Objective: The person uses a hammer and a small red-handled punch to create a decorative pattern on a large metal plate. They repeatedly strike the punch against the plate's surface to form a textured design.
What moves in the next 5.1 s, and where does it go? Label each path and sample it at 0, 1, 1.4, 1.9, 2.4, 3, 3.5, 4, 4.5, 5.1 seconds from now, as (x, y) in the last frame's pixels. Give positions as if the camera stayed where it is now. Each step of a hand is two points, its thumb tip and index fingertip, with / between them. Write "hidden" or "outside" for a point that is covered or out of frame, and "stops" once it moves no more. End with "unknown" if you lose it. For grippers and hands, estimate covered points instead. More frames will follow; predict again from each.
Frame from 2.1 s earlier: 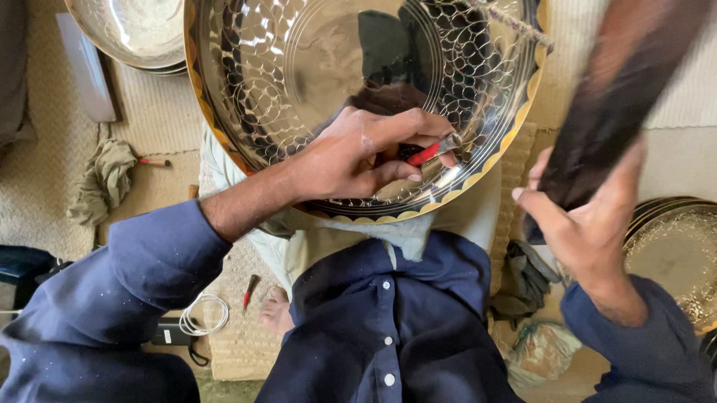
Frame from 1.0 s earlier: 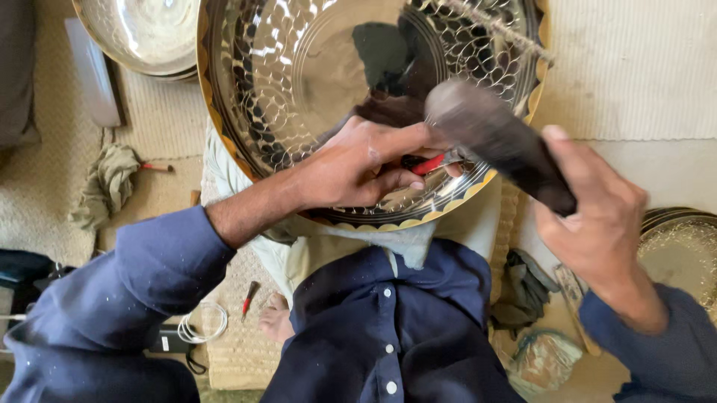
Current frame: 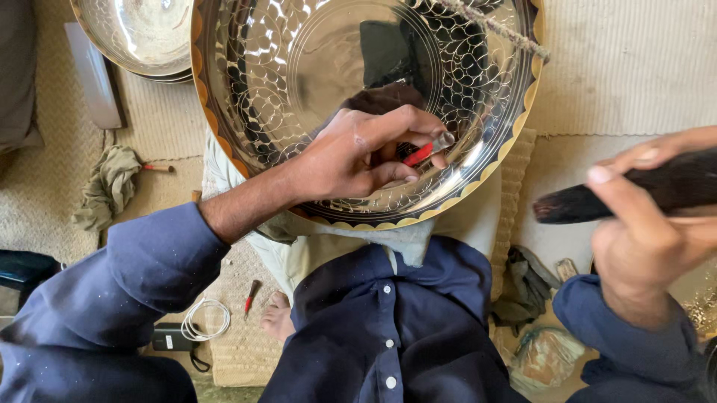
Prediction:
dark wooden hammer stick: (661, 188) (616, 111) (524, 132) (553, 136) (650, 182) (582, 109) (515, 123) (541, 119) (613, 116) (512, 143)
left hand: (413, 181)/(434, 128) (418, 177)/(445, 129) (416, 178)/(445, 129) (417, 180)/(445, 133) (418, 176)/(439, 130) (424, 175)/(439, 117) (423, 177)/(446, 124) (426, 175)/(450, 126) stops
right hand: (590, 176)/(636, 175) (528, 183)/(586, 118) (532, 188)/(570, 127) (544, 198)/(597, 141) (564, 176)/(620, 150) (553, 163)/(615, 119) (540, 180)/(570, 131) (538, 185)/(595, 129) (534, 182)/(575, 137) (570, 177)/(560, 139)

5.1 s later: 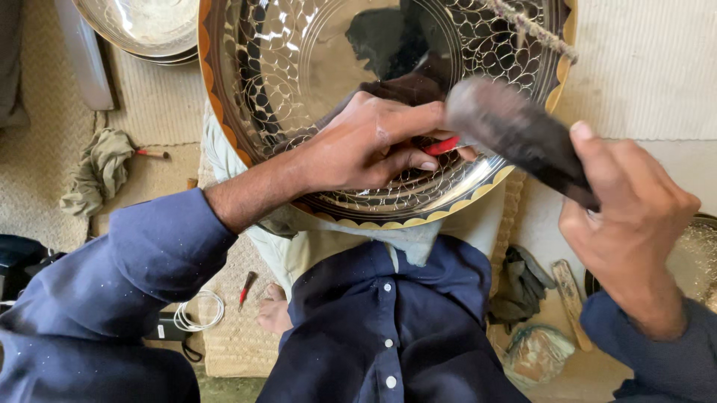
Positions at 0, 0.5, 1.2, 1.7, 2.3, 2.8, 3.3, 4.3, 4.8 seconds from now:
small red-handled metal punch: (446, 144) (443, 103) (444, 108) (441, 106) (446, 105) (446, 108) (442, 113) (435, 108) (435, 106)
dark wooden hammer stick: (527, 140) (616, 171) (646, 114) (543, 85) (644, 90) (652, 89) (536, 108) (690, 123) (559, 77)
left hand: (433, 169)/(468, 125) (440, 132)/(451, 80) (439, 133)/(449, 82) (431, 131)/(443, 79) (441, 130)/(452, 82) (436, 135)/(452, 82) (441, 139)/(459, 86) (433, 134)/(439, 84) (433, 135)/(439, 82)
right hand: (584, 177)/(580, 137) (520, 199)/(607, 174) (564, 176)/(661, 132) (604, 168)/(630, 106) (579, 146)/(642, 49) (576, 155)/(659, 53) (604, 153)/(589, 81) (596, 136)/(621, 122) (565, 139)/(633, 57)

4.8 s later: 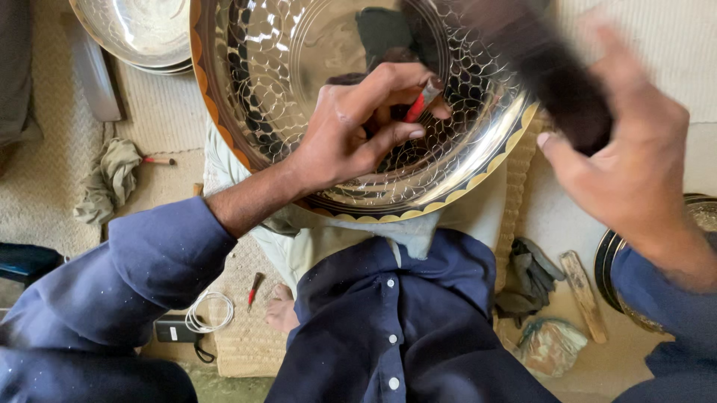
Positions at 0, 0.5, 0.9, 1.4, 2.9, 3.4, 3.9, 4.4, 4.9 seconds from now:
small red-handled metal punch: (421, 102) (419, 104) (417, 107) (418, 106) (422, 111) (420, 115) (96, 177) hidden hidden
dark wooden hammer stick: (543, 65) (545, 67) (505, 88) (538, 75) (623, 76) (543, 71) (532, 190) hidden hidden
left hand: (421, 131)/(423, 78) (415, 131)/(424, 75) (417, 129)/(430, 82) (414, 128)/(424, 81) (409, 138)/(426, 93) (408, 142)/(425, 94) (118, 176)/(74, 173) (271, 276)/(248, 263) (295, 291)/(278, 272)
right hand: (555, 127)/(614, 39) (548, 145)/(603, 48) (579, 120)/(558, 61) (552, 146)/(589, 63) (547, 139)/(607, 56) (551, 133)/(579, 72) (507, 221)/(547, 187) (460, 251)/(481, 220) (446, 211)/(455, 175)

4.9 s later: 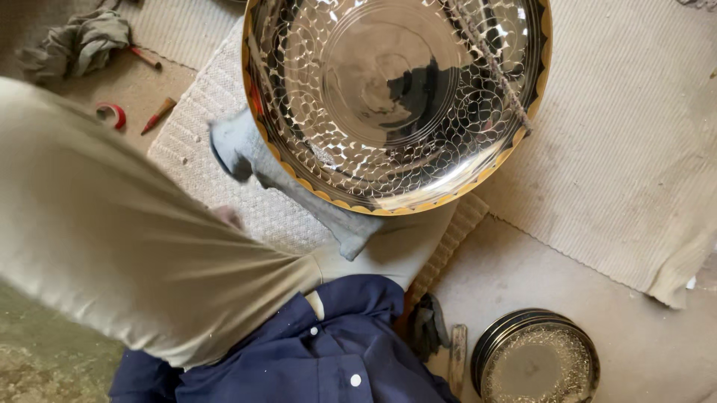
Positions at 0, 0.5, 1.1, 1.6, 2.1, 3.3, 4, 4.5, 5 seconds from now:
small red-handled metal punch: hidden hidden outside (319, 122) (376, 152) (385, 149) (389, 150) (383, 153) (386, 147)
dark wooden hammer stick: hidden hidden hidden (494, 281) (490, 256) (447, 196) (487, 189) (438, 194) (470, 192)
left hand: (223, 222)/(218, 197) (207, 180)/(190, 161) (141, 16)/outside (316, 146)/(331, 101) (359, 172)/(396, 132) (371, 166)/(402, 134) (371, 168)/(404, 132) (374, 170)/(403, 137) (378, 164)/(407, 130)
right hand: (389, 232)/(414, 207) (375, 244)/(403, 222) (384, 279)/(415, 267) (427, 260)/(489, 275) (406, 258)/(434, 257) (435, 251)/(476, 197) (449, 251)/(485, 188) (451, 247)/(486, 183) (451, 242)/(509, 189)

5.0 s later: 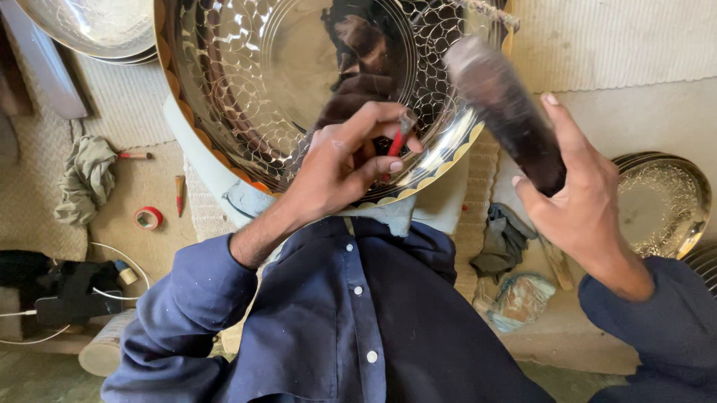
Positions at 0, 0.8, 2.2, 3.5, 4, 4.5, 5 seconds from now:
small red-handled metal punch: (399, 139) (416, 152) (416, 137) (416, 138) (416, 138) (415, 138) (408, 148)
dark wooden hammer stick: (510, 118) (500, 144) (541, 97) (584, 100) (586, 101) (538, 104) (485, 140)
left hand: (402, 160)/(408, 109) (407, 173)/(430, 122) (413, 162)/(417, 112) (409, 165)/(417, 112) (411, 165)/(420, 115) (412, 164)/(420, 114) (407, 167)/(413, 127)
right hand: (517, 175)/(556, 94) (521, 197)/(546, 129) (523, 172)/(569, 88) (527, 169)/(555, 104) (526, 170)/(550, 104) (529, 178)/(540, 104) (524, 172)/(546, 113)

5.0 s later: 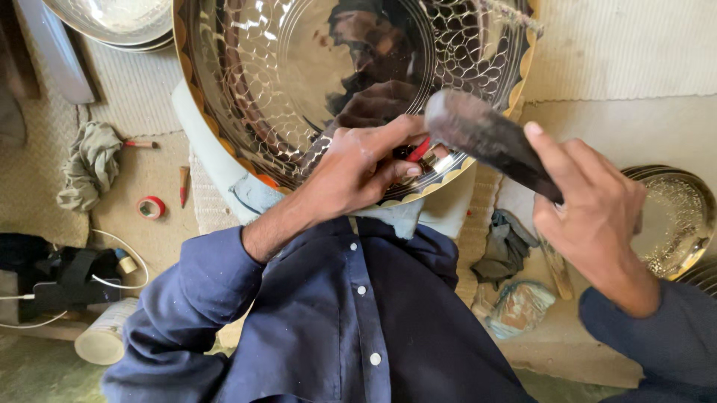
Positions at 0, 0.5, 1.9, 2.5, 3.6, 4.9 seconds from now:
small red-handled metal punch: (421, 149) (421, 150) (426, 133) (427, 135) (426, 139) (426, 132)
dark wooden hammer stick: (499, 146) (497, 146) (512, 121) (570, 108) (498, 129) (495, 110)
left hand: (419, 169)/(427, 128) (419, 168)/(433, 121) (418, 163)/(429, 104) (423, 163)/(432, 107) (422, 163)/(431, 107) (423, 157)/(422, 103)
right hand: (537, 180)/(565, 121) (523, 189)/(547, 137) (546, 179)/(565, 112) (545, 173)/(602, 90) (537, 180)/(552, 103) (548, 169)/(546, 82)

